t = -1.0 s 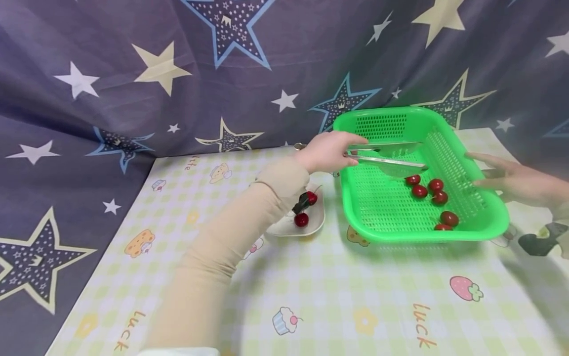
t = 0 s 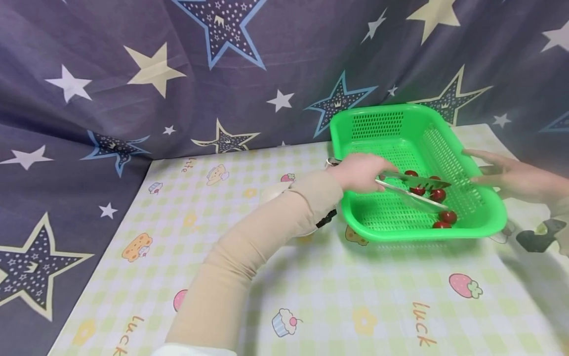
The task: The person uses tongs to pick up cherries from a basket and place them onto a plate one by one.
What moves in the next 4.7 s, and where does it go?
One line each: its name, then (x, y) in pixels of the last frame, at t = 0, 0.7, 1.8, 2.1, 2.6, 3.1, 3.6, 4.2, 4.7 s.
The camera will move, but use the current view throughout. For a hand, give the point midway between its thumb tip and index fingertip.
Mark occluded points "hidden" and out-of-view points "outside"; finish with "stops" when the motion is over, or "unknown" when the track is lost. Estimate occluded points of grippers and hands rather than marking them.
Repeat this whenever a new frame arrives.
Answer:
metal tongs: (391, 181) (402, 192) (402, 191) (403, 190) (403, 189) (402, 193) (401, 194) (401, 193) (400, 189)
left hand: (384, 181) (399, 194) (398, 195) (397, 195) (396, 191) (397, 194) (397, 196) (396, 194) (393, 191)

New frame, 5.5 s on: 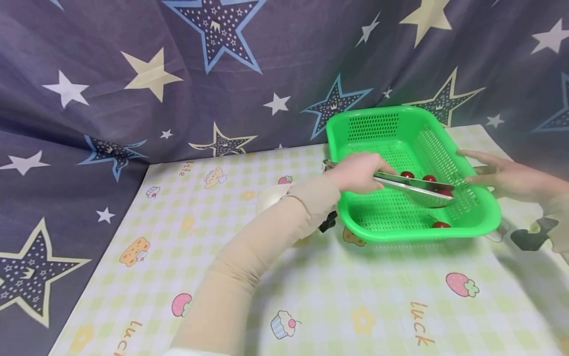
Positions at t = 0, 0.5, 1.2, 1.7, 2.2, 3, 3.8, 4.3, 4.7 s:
metal tongs: (389, 179) (380, 173) (357, 173) (342, 176) (322, 179) (276, 183) (250, 189) (240, 198) (243, 200)
red cherry: (445, 194) (440, 181) (417, 178) (403, 178) (378, 176) (329, 170) (299, 177) (289, 189) (291, 196)
left hand: (382, 183) (370, 174) (346, 173) (331, 177) (315, 179) (272, 183) (245, 189) (237, 197) (241, 200)

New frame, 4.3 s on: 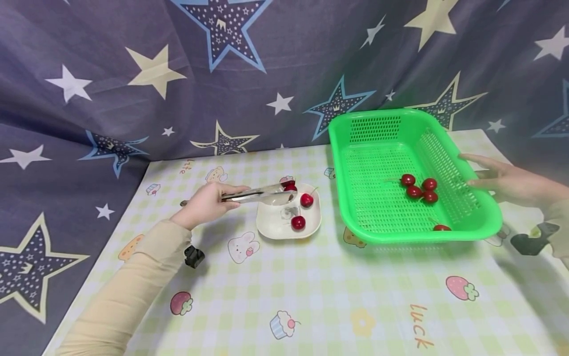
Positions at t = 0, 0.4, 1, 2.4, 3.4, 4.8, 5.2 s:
metal tongs: (242, 197) (244, 199) (248, 199) (248, 201) (241, 198) (299, 172) (335, 170)
red cherry: (291, 189) (293, 196) (296, 198) (295, 204) stops
left hand: (238, 196) (243, 199) (247, 199) (246, 202) (239, 197) (294, 173) (327, 170)

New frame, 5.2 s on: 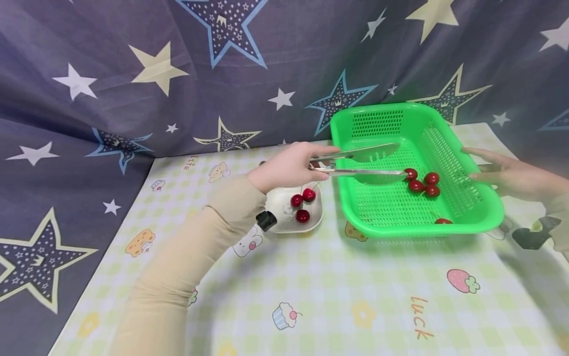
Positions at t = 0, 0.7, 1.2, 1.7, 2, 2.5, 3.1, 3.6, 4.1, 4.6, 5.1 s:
metal tongs: (335, 164) (365, 169) (381, 179) (392, 188) (397, 191) (398, 191) (396, 195) (399, 197) (399, 198) (399, 199) (399, 192)
left hand: (328, 165) (357, 169) (375, 179) (387, 188) (394, 193) stops

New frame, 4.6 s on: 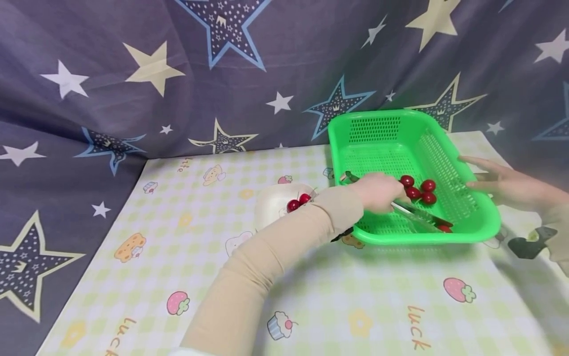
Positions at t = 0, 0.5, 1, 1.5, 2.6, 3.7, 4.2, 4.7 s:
metal tongs: (397, 206) (397, 199) (392, 193) (381, 183) (344, 180) (292, 173) (269, 174) (240, 186)
red cherry: (445, 228) (450, 225) (446, 215) (439, 201) (406, 184) (352, 167) (329, 163) (296, 176)
left hand: (392, 207) (391, 203) (385, 194) (372, 182) (335, 179) (285, 173) (263, 173) (234, 186)

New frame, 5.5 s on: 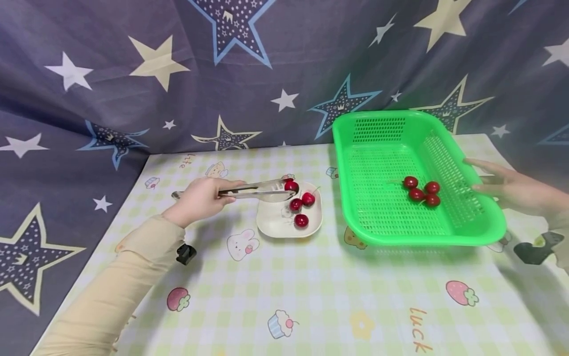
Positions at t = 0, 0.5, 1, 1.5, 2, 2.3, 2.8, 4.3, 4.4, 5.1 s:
metal tongs: (236, 192) (232, 192) (235, 191) (238, 192) (238, 192) (234, 193) (234, 197) (272, 174) (281, 170) (333, 163)
red cherry: (292, 188) (285, 193) (286, 196) (288, 200) stops
left hand: (235, 190) (232, 191) (236, 192) (239, 194) (239, 193) (235, 193) (234, 197) (271, 172) (277, 169) (325, 163)

